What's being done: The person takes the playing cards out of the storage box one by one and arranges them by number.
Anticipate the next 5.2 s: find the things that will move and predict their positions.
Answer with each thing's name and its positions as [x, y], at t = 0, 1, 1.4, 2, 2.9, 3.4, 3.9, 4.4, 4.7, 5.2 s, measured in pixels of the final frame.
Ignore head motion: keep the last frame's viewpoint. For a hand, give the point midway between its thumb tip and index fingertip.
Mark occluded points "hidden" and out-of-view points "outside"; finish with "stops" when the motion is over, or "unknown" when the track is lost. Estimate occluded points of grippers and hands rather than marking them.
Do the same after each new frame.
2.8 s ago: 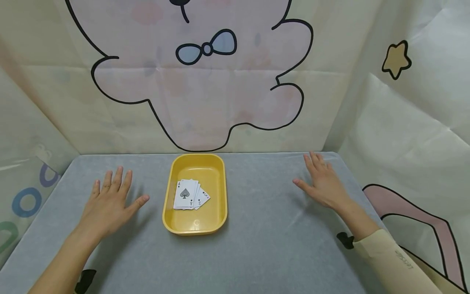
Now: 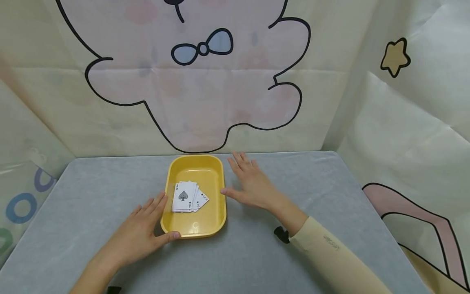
ace of spades card: [184, 196] [184, 196] [184, 196] [184, 196] [184, 197] [184, 196] [184, 196] [186, 192] [188, 187] [196, 183]

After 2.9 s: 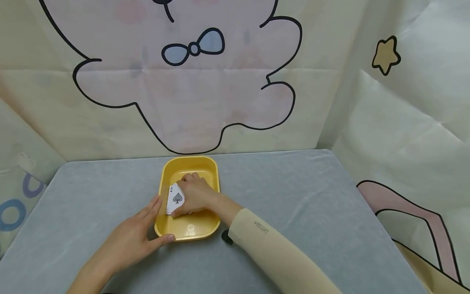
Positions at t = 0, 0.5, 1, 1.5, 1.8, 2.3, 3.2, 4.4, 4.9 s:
ace of spades card: [178, 198] [178, 198] [178, 198] [179, 194] [181, 189] [190, 184] [217, 171] [236, 175] [234, 178]
right hand: [177, 201] [177, 203] [177, 202] [177, 197] [178, 192] [186, 186] [215, 172] [236, 176] [234, 180]

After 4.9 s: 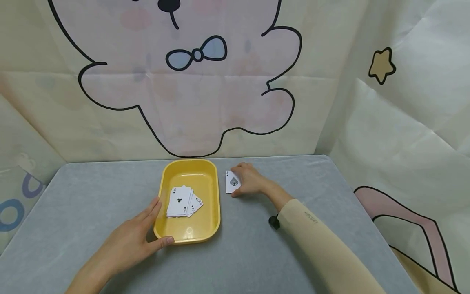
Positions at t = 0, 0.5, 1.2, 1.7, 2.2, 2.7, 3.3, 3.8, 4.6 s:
right hand: [234, 183] [233, 182] [234, 176] [228, 167] [218, 167] [202, 173] [186, 178] [178, 183] [175, 197]

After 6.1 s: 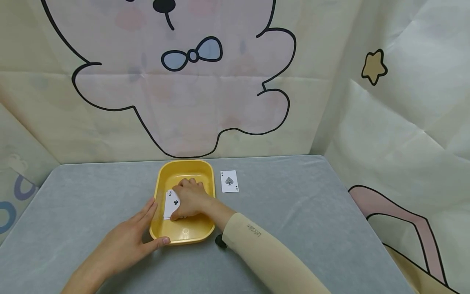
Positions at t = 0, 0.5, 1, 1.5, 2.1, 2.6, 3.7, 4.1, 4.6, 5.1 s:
ace of clubs card: [176, 203] [176, 203] [175, 200] [177, 196] [185, 189] [196, 184] [229, 169] [240, 169] [246, 176] [249, 179]
right hand: [173, 206] [173, 205] [173, 201] [173, 197] [181, 189] [192, 185] [227, 169] [238, 169] [246, 177] [249, 179]

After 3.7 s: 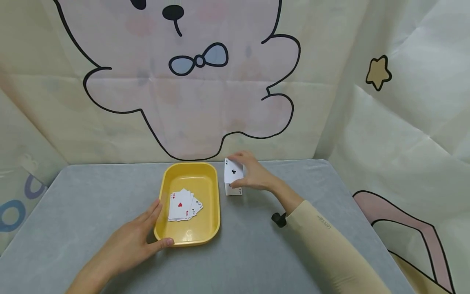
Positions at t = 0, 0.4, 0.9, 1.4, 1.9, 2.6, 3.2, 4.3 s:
ace of clubs card: [234, 171] [244, 172] [250, 179] [253, 182] stops
right hand: [231, 171] [242, 172] [250, 179] [253, 182] [252, 183] [252, 181] [245, 166] [214, 169]

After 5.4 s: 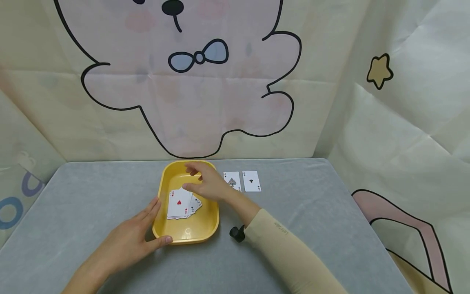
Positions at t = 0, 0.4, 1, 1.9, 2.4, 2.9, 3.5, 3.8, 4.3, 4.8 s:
ace of hearts card: [179, 203] [179, 203] [179, 203] [179, 203] [181, 202] [180, 203] [181, 200] [182, 197] [186, 192] [194, 190]
right hand: [186, 177] [181, 182] [176, 196] [177, 205] [178, 205] [178, 204] [177, 201] [178, 198] [182, 193] [190, 191]

